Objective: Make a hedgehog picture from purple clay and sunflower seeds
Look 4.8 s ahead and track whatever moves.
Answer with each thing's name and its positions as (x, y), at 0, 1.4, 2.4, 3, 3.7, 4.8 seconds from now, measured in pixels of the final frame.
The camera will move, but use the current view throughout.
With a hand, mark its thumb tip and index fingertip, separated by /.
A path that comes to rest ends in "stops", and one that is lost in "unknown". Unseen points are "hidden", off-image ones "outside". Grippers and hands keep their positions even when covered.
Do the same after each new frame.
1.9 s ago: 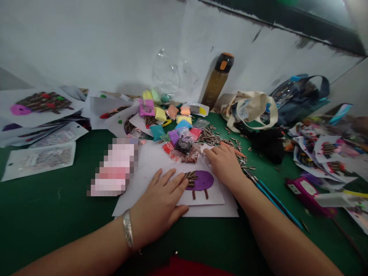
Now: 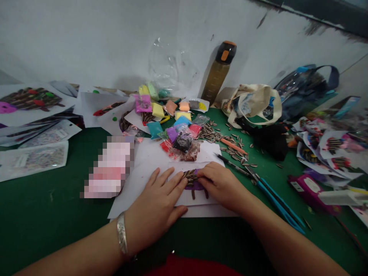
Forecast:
striped sunflower seed: hidden hidden (258, 169) (201, 183) (196, 183) (197, 184)
right hand: (199, 177)/(198, 181) (247, 167)/(244, 172) (256, 183)/(257, 184) (207, 186)/(201, 183) (202, 186)/(196, 186) (204, 183)/(199, 184)

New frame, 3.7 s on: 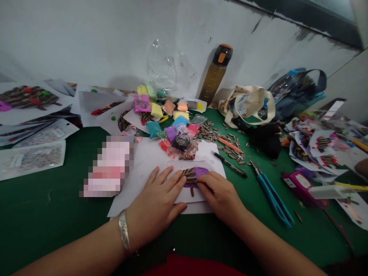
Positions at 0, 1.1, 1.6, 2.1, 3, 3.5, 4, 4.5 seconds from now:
striped sunflower seed: hidden hidden hidden (208, 157) (195, 169) (193, 168) hidden hidden
right hand: (201, 183)/(195, 183) (203, 181)/(197, 182) (222, 147)/(219, 150) (213, 159)/(210, 161) (201, 169)/(194, 169) (198, 169)/(192, 168) (229, 150)/(224, 152) (218, 156)/(213, 157)

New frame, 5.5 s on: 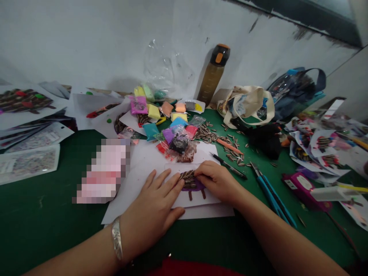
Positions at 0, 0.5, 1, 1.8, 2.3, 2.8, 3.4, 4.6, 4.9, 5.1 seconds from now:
striped sunflower seed: hidden hidden hidden (221, 158) (196, 176) (196, 176) hidden hidden hidden hidden
right hand: (198, 176)/(194, 179) (202, 176)/(199, 178) (212, 165)/(210, 170) (225, 158)/(220, 160) (200, 176)/(196, 178) (200, 178)/(198, 180) (221, 159)/(218, 161) (208, 179)/(201, 181) (206, 181)/(200, 182) (206, 182)/(202, 182)

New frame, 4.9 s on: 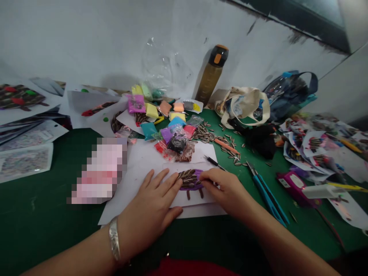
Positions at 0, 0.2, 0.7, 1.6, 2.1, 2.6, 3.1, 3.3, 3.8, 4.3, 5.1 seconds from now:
striped sunflower seed: hidden hidden hidden hidden hidden (209, 183) (199, 187) (198, 185) stops
right hand: (204, 181)/(199, 181) (204, 181)/(200, 182) (201, 183)/(197, 183) (238, 162)/(235, 165) (240, 163)/(235, 162) (214, 185)/(208, 183) (205, 190)/(198, 190) (203, 186)/(198, 186) (200, 186)/(196, 186) (203, 187)/(200, 191) (201, 187)/(197, 190)

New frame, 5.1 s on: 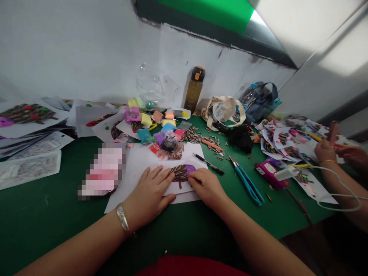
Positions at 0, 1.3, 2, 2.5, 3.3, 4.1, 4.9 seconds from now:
striped sunflower seed: hidden hidden hidden hidden (217, 145) (209, 148) (189, 167)
right hand: (190, 178)/(187, 182) (192, 166)/(186, 166) (191, 163)/(186, 162) (217, 153)/(215, 155) (219, 148)/(217, 147) (211, 150)/(208, 153) (193, 166)/(190, 169)

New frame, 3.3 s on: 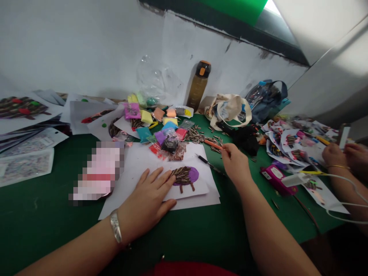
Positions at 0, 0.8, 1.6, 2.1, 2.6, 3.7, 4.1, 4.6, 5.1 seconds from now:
striped sunflower seed: (221, 146) (213, 150) (191, 170) (189, 170) (190, 170) hidden hidden hidden hidden
right hand: (224, 150)/(221, 149) (216, 153)/(212, 155) (195, 169)/(192, 172) (192, 171)/(190, 175) (192, 170)/(191, 175) (209, 152)/(212, 153) (215, 152)/(210, 152) (196, 174)/(191, 173) (193, 173)/(189, 174)

